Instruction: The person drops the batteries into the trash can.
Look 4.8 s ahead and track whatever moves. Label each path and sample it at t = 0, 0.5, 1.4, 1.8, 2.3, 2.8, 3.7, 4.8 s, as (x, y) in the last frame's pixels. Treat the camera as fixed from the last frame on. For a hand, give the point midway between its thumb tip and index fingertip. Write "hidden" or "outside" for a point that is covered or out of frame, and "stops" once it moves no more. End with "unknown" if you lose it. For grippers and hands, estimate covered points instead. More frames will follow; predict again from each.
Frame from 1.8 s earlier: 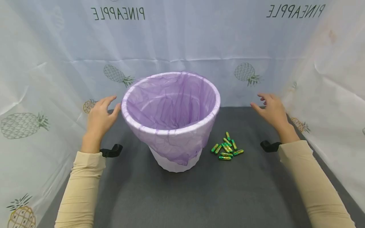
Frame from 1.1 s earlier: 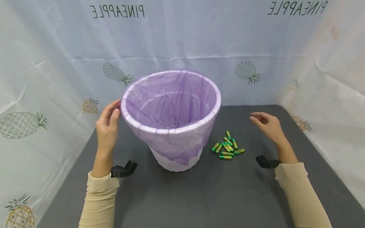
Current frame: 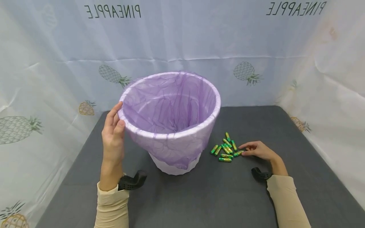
green and gold battery: (238, 153) (239, 154) (239, 138) (238, 126) (236, 113) (233, 99) (213, 98) hidden
right hand: (243, 153) (244, 155) (245, 140) (245, 128) (245, 116) (242, 102) (222, 97) (230, 106)

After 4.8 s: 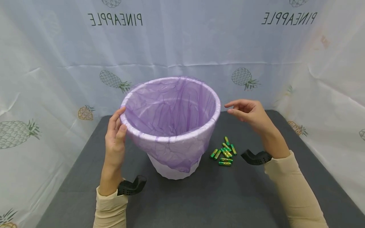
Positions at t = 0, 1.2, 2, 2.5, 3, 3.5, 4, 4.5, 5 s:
green and gold battery: (233, 149) (233, 149) (233, 149) (233, 149) (233, 149) (234, 150) (234, 146) (235, 141) (234, 135)
right hand: (229, 110) (234, 138) (234, 146) (235, 150) (234, 151) (234, 151) (235, 148) (235, 143) (234, 137)

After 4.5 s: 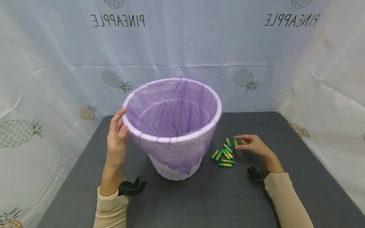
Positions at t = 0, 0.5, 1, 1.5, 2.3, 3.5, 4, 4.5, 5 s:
green and gold battery: (236, 142) (235, 136) (232, 132) (231, 126) (230, 112) (216, 99) (211, 96) (205, 112) hidden
left hand: (124, 118) (123, 117) (123, 117) (123, 117) (123, 118) (122, 115) (119, 110) (119, 111) (120, 116)
right hand: (236, 144) (235, 139) (233, 134) (232, 128) (230, 113) (216, 99) (213, 97) (213, 97) (221, 102)

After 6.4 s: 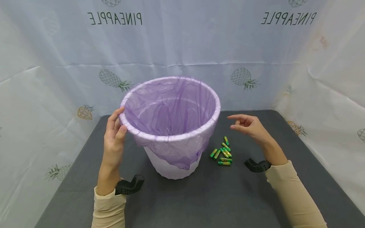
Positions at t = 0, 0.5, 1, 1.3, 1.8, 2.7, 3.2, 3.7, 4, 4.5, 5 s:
green and gold battery: (226, 141) (226, 141) (226, 141) (226, 141) (226, 141) (225, 140) (227, 140) (226, 137) (228, 135) (228, 126) (230, 120)
right hand: (231, 124) (233, 132) (231, 137) (231, 139) (231, 141) (228, 141) (229, 141) (229, 138) (229, 135) (230, 127) (232, 122)

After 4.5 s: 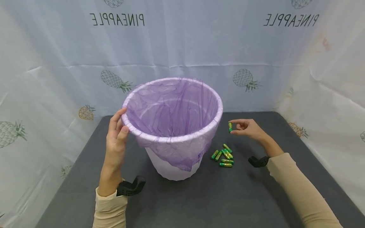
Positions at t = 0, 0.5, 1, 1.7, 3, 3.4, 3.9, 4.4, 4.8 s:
green and gold battery: (230, 127) (233, 121) (232, 118) (233, 112) (224, 102) (219, 103) hidden hidden hidden
right hand: (232, 128) (234, 123) (233, 120) (235, 113) (226, 102) (220, 104) (224, 103) (230, 117) (230, 127)

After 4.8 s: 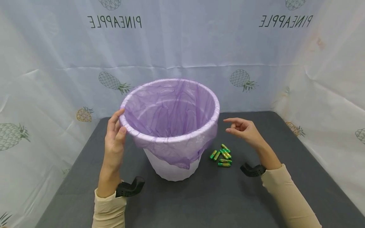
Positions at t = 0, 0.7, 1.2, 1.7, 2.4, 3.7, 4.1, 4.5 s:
green and gold battery: (225, 148) (225, 148) (225, 148) (225, 147) (226, 147) (226, 140) (226, 134) (230, 128)
right hand: (227, 127) (228, 138) (229, 143) (229, 148) (231, 150) (231, 143) (230, 137) (234, 131)

